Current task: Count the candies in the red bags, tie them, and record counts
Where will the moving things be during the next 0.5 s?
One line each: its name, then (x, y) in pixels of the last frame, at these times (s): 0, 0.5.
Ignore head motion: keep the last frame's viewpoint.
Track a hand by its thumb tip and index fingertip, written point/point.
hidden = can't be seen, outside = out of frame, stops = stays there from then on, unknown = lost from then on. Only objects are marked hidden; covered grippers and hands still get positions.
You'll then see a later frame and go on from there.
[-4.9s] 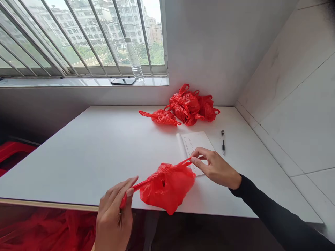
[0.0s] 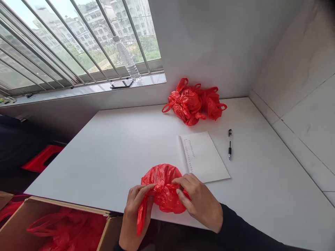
right hand: (181, 191)/(172, 186) (174, 197)/(172, 192)

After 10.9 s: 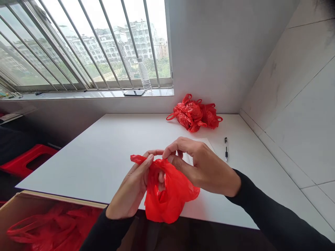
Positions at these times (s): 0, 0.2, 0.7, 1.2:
red plastic candy bag: (169, 194) (166, 194) (171, 188) (170, 184)
left hand: (157, 156)/(164, 162) (163, 169)/(163, 176) (154, 174)/(165, 159) (136, 183)/(143, 173)
right hand: (171, 161)/(163, 164) (164, 168)/(156, 157) (165, 163)/(164, 168) (183, 157)/(184, 163)

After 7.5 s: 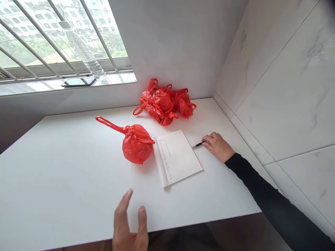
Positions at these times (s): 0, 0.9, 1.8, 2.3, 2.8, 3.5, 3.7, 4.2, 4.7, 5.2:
black and clear pen: (203, 142) (184, 150) (182, 161) (190, 151) (194, 153) stops
left hand: (144, 203)/(135, 188) (157, 176)/(156, 164) (168, 168)/(171, 163) (200, 191)/(206, 187) (194, 182)/(198, 182) (199, 187)/(199, 184) (200, 186)/(199, 184) (192, 183)/(198, 182) (194, 185)/(199, 183) (194, 185)/(198, 183)
right hand: (204, 143)/(202, 143) (182, 145)/(183, 154) (177, 164)/(175, 164) (176, 152)/(175, 151) (175, 157)/(173, 155) stops

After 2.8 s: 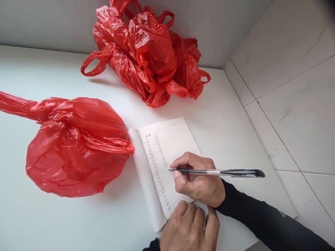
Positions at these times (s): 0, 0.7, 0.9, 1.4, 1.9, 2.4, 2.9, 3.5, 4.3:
left hand: (208, 215)/(211, 212) (227, 236)/(211, 211) (222, 228)/(212, 212) (203, 214)/(211, 210) (208, 219)/(212, 211) (208, 220)/(212, 211) (203, 214)/(212, 210) (211, 218)/(213, 210) (223, 228)/(213, 212)

